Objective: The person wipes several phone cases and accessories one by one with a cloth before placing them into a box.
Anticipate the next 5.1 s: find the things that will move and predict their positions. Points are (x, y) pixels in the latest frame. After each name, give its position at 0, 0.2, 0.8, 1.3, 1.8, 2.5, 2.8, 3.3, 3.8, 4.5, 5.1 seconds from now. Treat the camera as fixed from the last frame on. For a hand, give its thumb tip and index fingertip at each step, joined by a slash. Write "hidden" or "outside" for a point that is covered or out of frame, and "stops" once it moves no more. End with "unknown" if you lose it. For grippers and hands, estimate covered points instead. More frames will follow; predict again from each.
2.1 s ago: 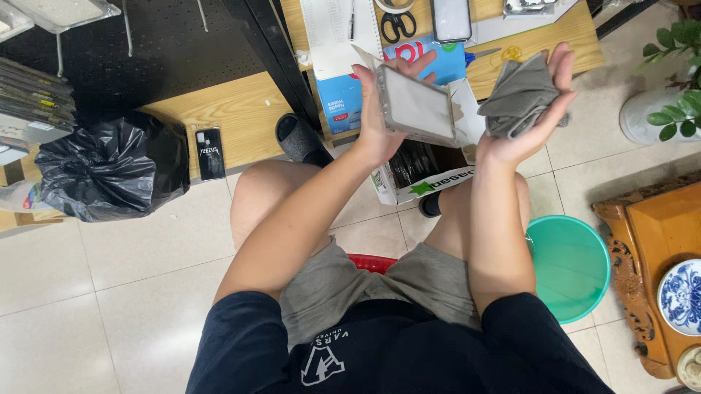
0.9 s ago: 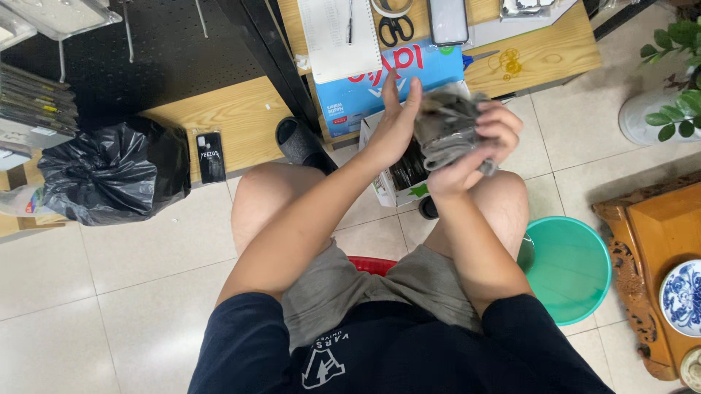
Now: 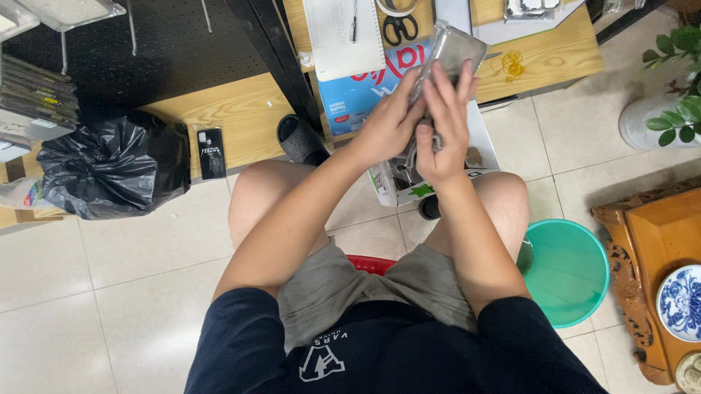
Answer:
grey cleaning cloth: (418, 153) (436, 149) (476, 132) (466, 112) (527, 70) (547, 35) (556, 31) (528, 181) (475, 258) (414, 255) (463, 243)
clear phone case in plastic sleeve: (447, 68) (447, 95) (415, 86) (462, 52) (458, 12) stops
white floral phone case in plastic sleeve: (532, 7) (532, 7) (532, 7) (532, 7) (532, 7) outside outside (529, 97) outside outside outside
left hand: (430, 97)/(434, 68) (439, 120)/(446, 98) (400, 97)/(419, 93) (407, 145)/(429, 106) (426, 176)/(442, 147) (434, 190)/(448, 166) (432, 190)/(447, 164) (463, 164)/(446, 95) (441, 206)/(444, 161) (409, 252)/(423, 220) (408, 234)/(424, 194)
right hand: (424, 127)/(424, 83) (463, 112)/(473, 63) (483, 72)/(452, 95) (475, 72)/(472, 81) (535, 25)/(541, 42) outside outside (546, 145)/(549, 148) (493, 232)/(499, 221) (402, 237)/(413, 207) (463, 225)/(470, 202)

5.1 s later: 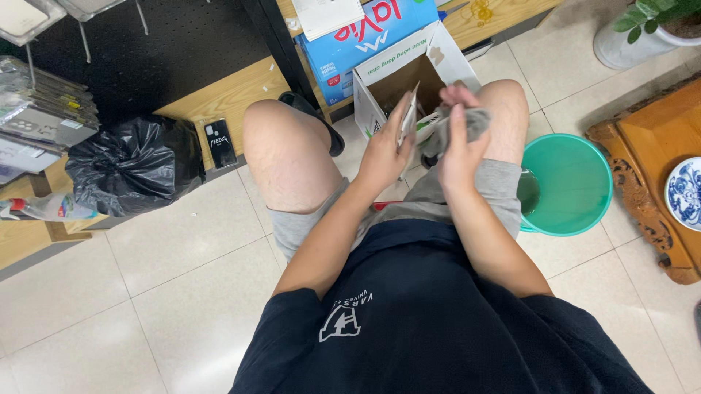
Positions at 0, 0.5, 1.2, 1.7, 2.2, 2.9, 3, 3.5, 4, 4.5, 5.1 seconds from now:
grey cleaning cloth: (455, 128) (449, 108) (412, 140) (469, 109) (410, 141) (449, 132) (443, 141) (425, 158) (403, 168) (463, 113) (417, 139)
white floral phone case in plastic sleeve: (406, 124) (421, 139) (432, 140) (443, 142) (429, 142) (409, 141) (411, 137) (405, 133) (413, 120) (430, 156) hidden
left hand: (407, 145)/(412, 95) (417, 159)/(430, 132) (401, 149)/(414, 133) (420, 159)/(449, 122) (404, 153)/(410, 142) (410, 141)/(407, 108) (409, 136)/(392, 98) (420, 162)/(377, 89) (412, 161)/(410, 94) (426, 170)/(442, 136) (413, 167)/(416, 149)
right hand: (451, 109)/(453, 89) (437, 89)/(430, 79) (405, 120)/(395, 101) (478, 81)/(464, 71) (404, 120)/(392, 101) (449, 105)/(435, 100) (427, 123)/(437, 109) (393, 160)/(399, 143) (411, 141)/(408, 111) (473, 87)/(458, 73) (420, 116)/(415, 87)

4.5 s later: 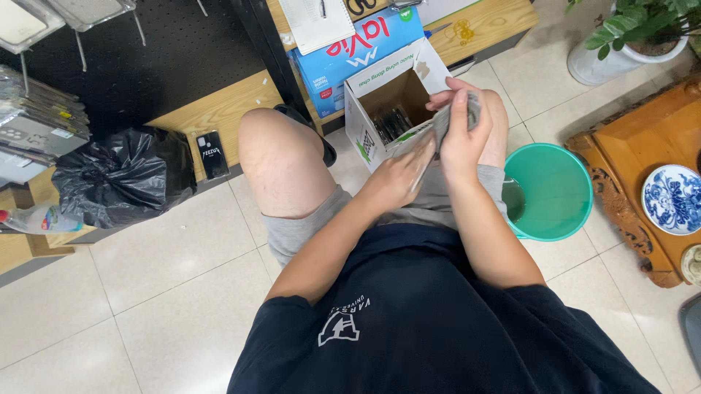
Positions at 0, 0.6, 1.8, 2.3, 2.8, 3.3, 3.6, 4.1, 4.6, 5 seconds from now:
grey cleaning cloth: (456, 118) (413, 142) (458, 116) (427, 159) (415, 159) (376, 182) (386, 156) (460, 96) (380, 182) (441, 112)
white floral phone case in plastic sleeve: (426, 156) hidden (427, 157) (403, 121) (407, 125) (407, 127) (415, 126) (423, 157) (403, 122) (417, 165)
left hand: (421, 175)/(435, 141) (407, 173)/(410, 157) (417, 180)/(441, 148) (396, 138)/(390, 122) (366, 132)/(372, 98) (384, 125)/(412, 100) (383, 133)/(399, 102) (416, 191)/(432, 127) (370, 147)/(373, 119) (429, 188)/(429, 132)
right hand: (464, 93)/(449, 81) (415, 121)/(410, 93) (467, 86)/(451, 71) (403, 164)/(400, 140) (391, 144)/(390, 136) (357, 173)/(345, 150) (371, 141)/(360, 115) (458, 62)/(441, 56) (386, 151)/(379, 123) (429, 92)/(431, 60)

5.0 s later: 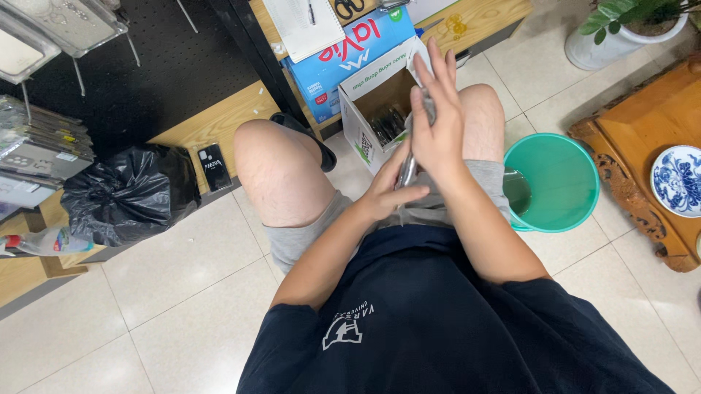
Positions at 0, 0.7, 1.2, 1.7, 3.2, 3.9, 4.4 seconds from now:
grey cleaning cloth: (427, 109) (453, 102) (449, 107) (468, 127) (378, 181) (448, 98) (369, 189)
white floral phone case in plastic sleeve: (409, 164) (418, 151) (416, 148) (405, 168) (410, 126) (419, 167) (390, 119)
left hand: (422, 186)/(418, 130) (417, 189)/(430, 130) (415, 189)/(432, 135) (373, 199)/(414, 133) (388, 175)/(402, 128) (409, 205)/(437, 145) (371, 160)/(366, 114)
right hand: (413, 91)/(413, 59) (448, 81)/(434, 61) (447, 90)/(432, 71) (437, 114)/(437, 112) (364, 166)/(356, 132) (436, 75)/(425, 60) (403, 134)/(394, 104)

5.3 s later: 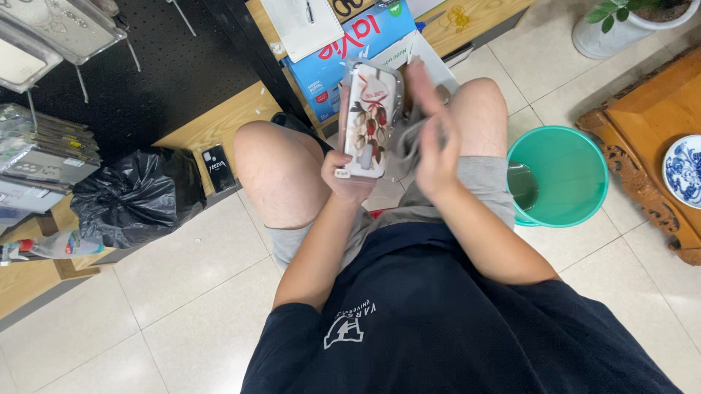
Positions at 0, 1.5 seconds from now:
grey cleaning cloth: (412, 148) (387, 157)
white floral phone case in plastic sleeve: (369, 120) (383, 128)
left hand: (350, 159)/(348, 88) (364, 169)/(364, 142)
right hand: (426, 120)/(411, 80) (379, 144)/(377, 101)

